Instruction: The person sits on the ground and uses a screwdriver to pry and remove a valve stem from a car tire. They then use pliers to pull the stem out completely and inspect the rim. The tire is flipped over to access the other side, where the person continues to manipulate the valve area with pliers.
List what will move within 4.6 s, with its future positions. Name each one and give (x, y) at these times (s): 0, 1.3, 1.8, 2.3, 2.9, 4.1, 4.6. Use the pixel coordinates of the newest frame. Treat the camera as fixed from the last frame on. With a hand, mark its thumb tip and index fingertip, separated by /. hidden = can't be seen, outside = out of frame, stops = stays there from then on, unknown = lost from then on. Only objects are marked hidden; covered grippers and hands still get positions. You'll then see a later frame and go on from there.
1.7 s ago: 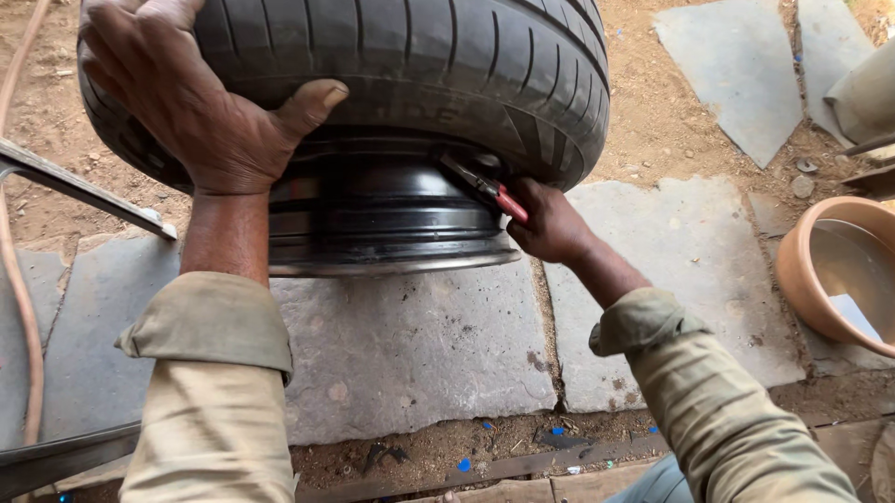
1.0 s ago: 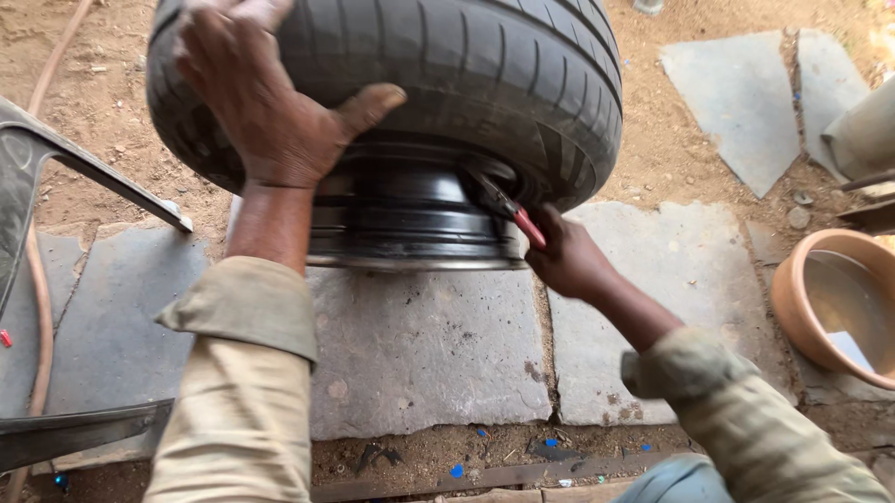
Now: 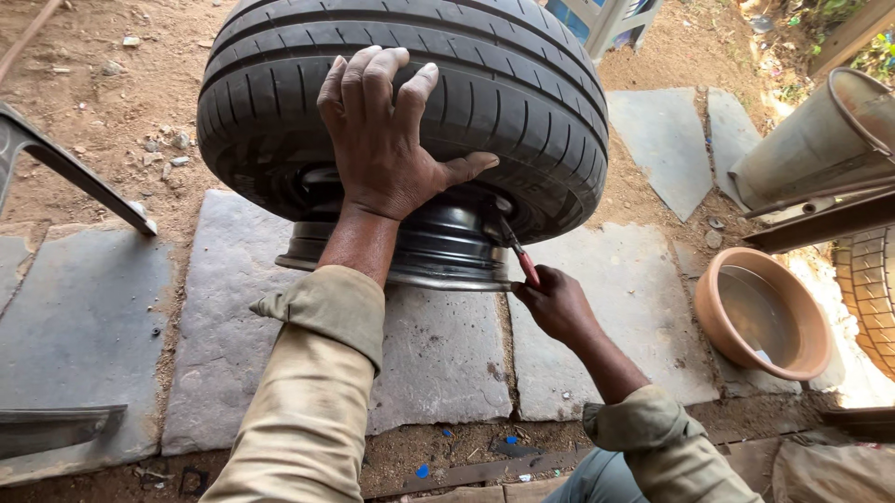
car tire on black steel rim: (403, 133) (401, 102) (403, 125) (379, 201) (413, 247) (423, 211) (424, 203)
red-handled pliers: (520, 254) (581, 73) (555, 36) (525, 90) (594, 187) (671, 119) (685, 113)
left hand: (499, 156)/(427, 72) outside (410, 58)/(273, 29) (360, 353)/(206, 325) (109, 254)/(137, 305) (295, 247)/(215, 290) (379, 221)/(343, 218)
right hand: (514, 285)/(524, 286) (547, 82)/(550, 80) (518, 32)/(521, 26) (498, 122)/(490, 105) (549, 236)/(574, 204) (628, 154)/(627, 149) (635, 135)/(629, 154)

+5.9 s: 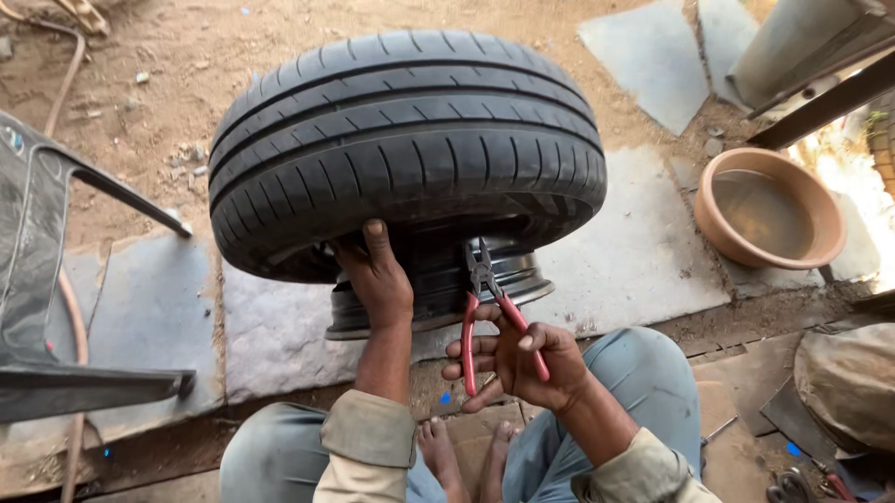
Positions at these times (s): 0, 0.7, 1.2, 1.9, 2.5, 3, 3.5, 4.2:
car tire on black steel rim: (408, 175) (417, 179) (415, 174) (413, 177) (410, 186) (400, 188) (399, 200) (394, 196)
red-handled pliers: (488, 300) (487, 294) (490, 290) (492, 289) (489, 300) (495, 300) (513, 308) (511, 307)
left hand: (375, 229)/(339, 212) (374, 244)/(347, 219) (373, 234)/(344, 211) (383, 235)/(340, 216) (388, 251)/(359, 228) (392, 254)/(349, 235) (409, 280)/(409, 272) (408, 258)/(433, 261)
right hand: (527, 342)/(473, 313) (522, 321)/(465, 296) (515, 311)/(492, 315) (517, 290)/(476, 299) (499, 332)/(469, 325) (500, 342)/(493, 329) (513, 346)/(510, 329) (514, 353)/(537, 315)

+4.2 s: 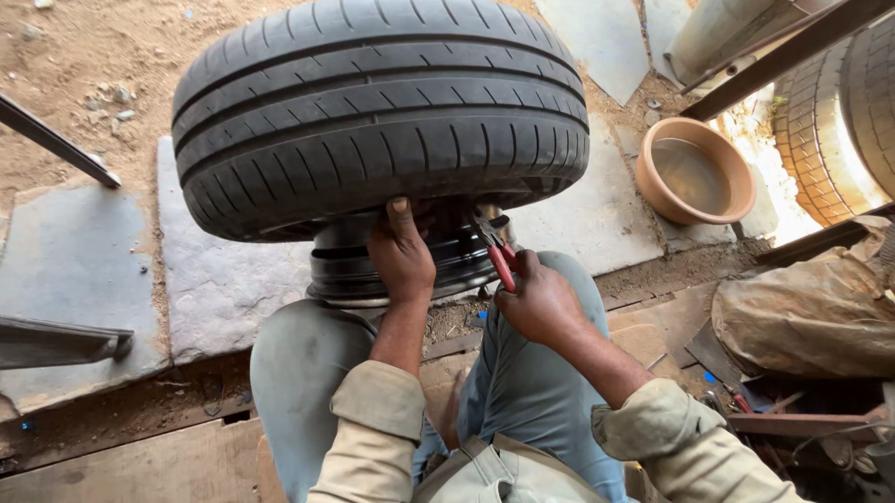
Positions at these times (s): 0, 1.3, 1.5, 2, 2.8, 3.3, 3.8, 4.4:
car tire on black steel rim: (383, 137) (408, 131) (410, 135) (423, 126) (425, 124) (418, 121) (405, 126) (402, 122)
red-handled pliers: (496, 251) (494, 268) (496, 260) (491, 243) (495, 240) (496, 240) (514, 234) (517, 225)
left hand: (401, 199)/(420, 207) (393, 179)/(425, 207) (389, 175)/(421, 203) (374, 176)/(408, 201) (379, 185)/(407, 202) stops
right hand: (501, 294)/(520, 259) (525, 310)/(482, 286) (530, 303)/(475, 268) (532, 272)/(468, 244) (517, 251)/(468, 253) (516, 272)/(483, 277) (536, 265)/(520, 266) (546, 255)/(524, 249)

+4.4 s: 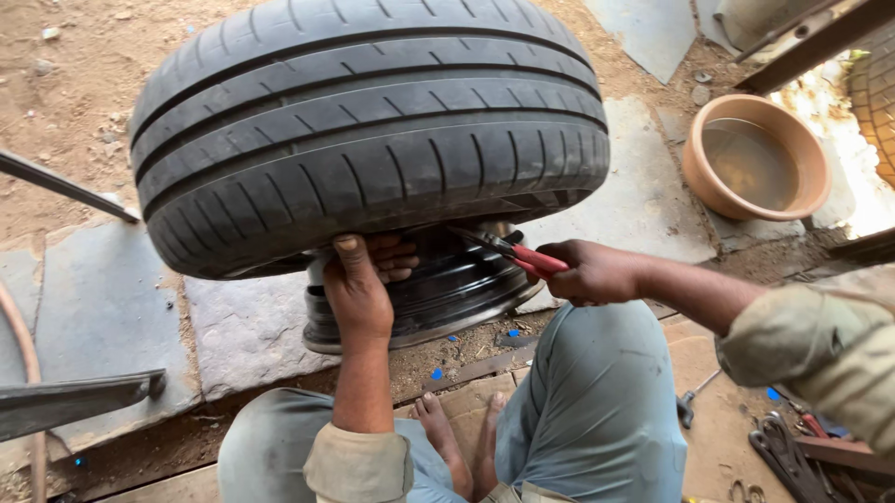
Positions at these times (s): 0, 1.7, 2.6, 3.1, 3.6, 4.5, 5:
car tire on black steel rim: (375, 156) (346, 48) (392, 79) (404, 99) (407, 99) (369, 66) (386, 83)
red-handled pliers: (520, 256) hidden (624, 55) (636, 43) (480, 193) (436, 157) (479, 174)
left hand: (345, 243)/(392, 238) outside/(312, 77) outside/(317, 65) outside/(320, 82) outside/(332, 80) outside/(348, 75) outside/(338, 74)
right hand: (554, 290)/(530, 280) outside (593, 79)/(596, 81) (604, 70)/(607, 69) (493, 246)/(471, 222) (481, 187)/(430, 174) (513, 231)/(472, 196)

